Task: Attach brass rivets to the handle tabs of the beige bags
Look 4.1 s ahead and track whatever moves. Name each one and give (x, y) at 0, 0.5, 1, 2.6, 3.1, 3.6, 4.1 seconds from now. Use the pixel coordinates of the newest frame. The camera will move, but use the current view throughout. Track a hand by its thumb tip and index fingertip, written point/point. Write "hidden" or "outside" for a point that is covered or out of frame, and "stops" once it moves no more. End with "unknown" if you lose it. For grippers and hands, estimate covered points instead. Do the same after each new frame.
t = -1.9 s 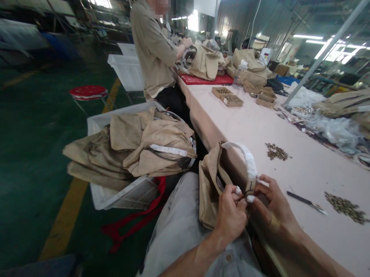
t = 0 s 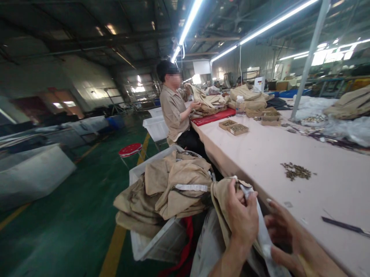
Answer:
beige bag with white-wrapped handle: (237, 219) (259, 234) (256, 231) (247, 190) (243, 196) (245, 205) (247, 214)
left hand: (249, 191)/(231, 179) (267, 200)/(270, 197) (275, 214)/(275, 211) (279, 199)/(277, 205) (278, 205)/(277, 215) unknown
right hand: (272, 249)/(269, 207) (298, 214)/(289, 200) (310, 199)/(329, 211) outside unknown

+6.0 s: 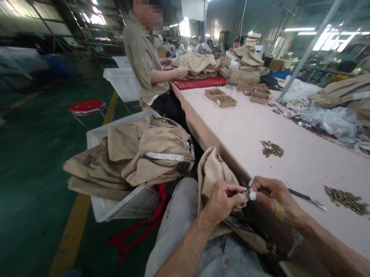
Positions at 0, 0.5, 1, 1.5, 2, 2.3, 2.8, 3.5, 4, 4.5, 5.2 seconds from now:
beige bag with white-wrapped handle: (221, 196) (216, 196) (214, 195) (211, 196) (211, 194) (215, 188) (218, 176) (221, 176) (219, 188) (215, 195) (215, 196)
left hand: (250, 199)/(251, 195) (245, 198)/(247, 196) (245, 202)/(248, 199) (243, 200)/(248, 195) (235, 187)/(240, 185) (243, 182)/(243, 184) (242, 173)/(237, 168) (247, 185)/(239, 179) (247, 192)/(242, 188) (249, 202)/(246, 198) (248, 207)/(246, 199)
right hand: (252, 194)/(256, 197) (252, 195)/(247, 193) (260, 200)/(249, 196) (262, 208)/(249, 195) (259, 220)/(265, 229) (248, 211)/(254, 218) (354, 193)/(352, 192) outside/(369, 202) (369, 203)/(365, 203) (253, 200)/(251, 203) (251, 202)/(250, 206)

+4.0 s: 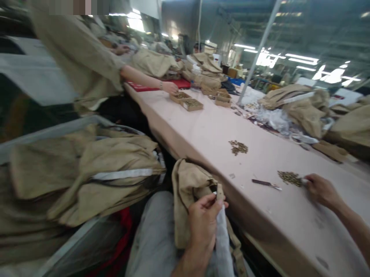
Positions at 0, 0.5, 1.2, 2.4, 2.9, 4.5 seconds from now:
beige bag with white-wrapped handle: (197, 204) (193, 214) (193, 214) (193, 215) (193, 217) (175, 245)
left hand: (224, 201)/(219, 197) (228, 210)/(224, 207) (227, 215)/(225, 208) (229, 220)/(215, 212) (227, 217)/(228, 222) (117, 223)/(121, 225)
right hand: (303, 181)/(301, 181) (231, 207)/(229, 211) (229, 209)/(229, 214) (222, 217)/(226, 202) (226, 212)/(225, 207) (172, 213)/(180, 209)

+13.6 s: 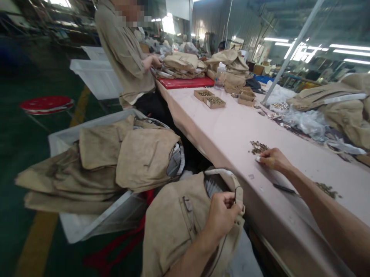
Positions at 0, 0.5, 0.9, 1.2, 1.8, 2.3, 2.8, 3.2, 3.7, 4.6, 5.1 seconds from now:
beige bag with zip pocket and buckled strap: (185, 227) (188, 221) (188, 210) (187, 212) (184, 225) (185, 231) (184, 230) (184, 231) (184, 232) (189, 235) (186, 243)
left hand: (243, 208)/(247, 207) (238, 201)/(240, 200) (237, 196)/(239, 197) (235, 194)/(237, 192) (234, 199)/(233, 195) (234, 200)/(234, 195) (231, 197)/(230, 194) (225, 191)/(231, 192) unknown
right hand: (258, 159)/(261, 163) (259, 158)/(262, 161) (261, 157)/(262, 162) (259, 159)/(262, 161) (267, 163)/(270, 162) (257, 171)/(255, 169) (238, 184)/(238, 187) (236, 185)/(236, 187) (236, 188)/(235, 190) (228, 190)/(230, 200) (229, 198)/(226, 197)

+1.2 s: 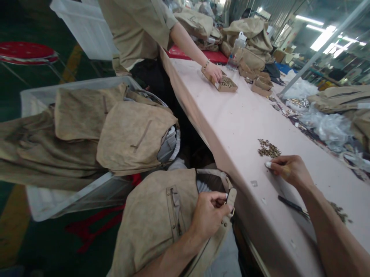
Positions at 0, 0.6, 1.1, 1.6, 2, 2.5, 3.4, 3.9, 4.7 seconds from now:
beige bag with zip pocket and buckled strap: (168, 222) (161, 239) (161, 249) (159, 250) (158, 250) (158, 251) (162, 265) outside outside
left hand: (234, 207)/(236, 204) (232, 216)/(230, 208) (233, 219)/(232, 210) (229, 214)/(228, 209) (222, 202)/(229, 204) unknown
right hand: (269, 164)/(271, 166) (277, 170)/(279, 169) (267, 183)/(264, 179) (241, 199)/(240, 202) (238, 200)/(237, 203) (237, 203)/(235, 204) (228, 208)/(227, 221) (229, 223)/(223, 219) (217, 227)/(212, 227)

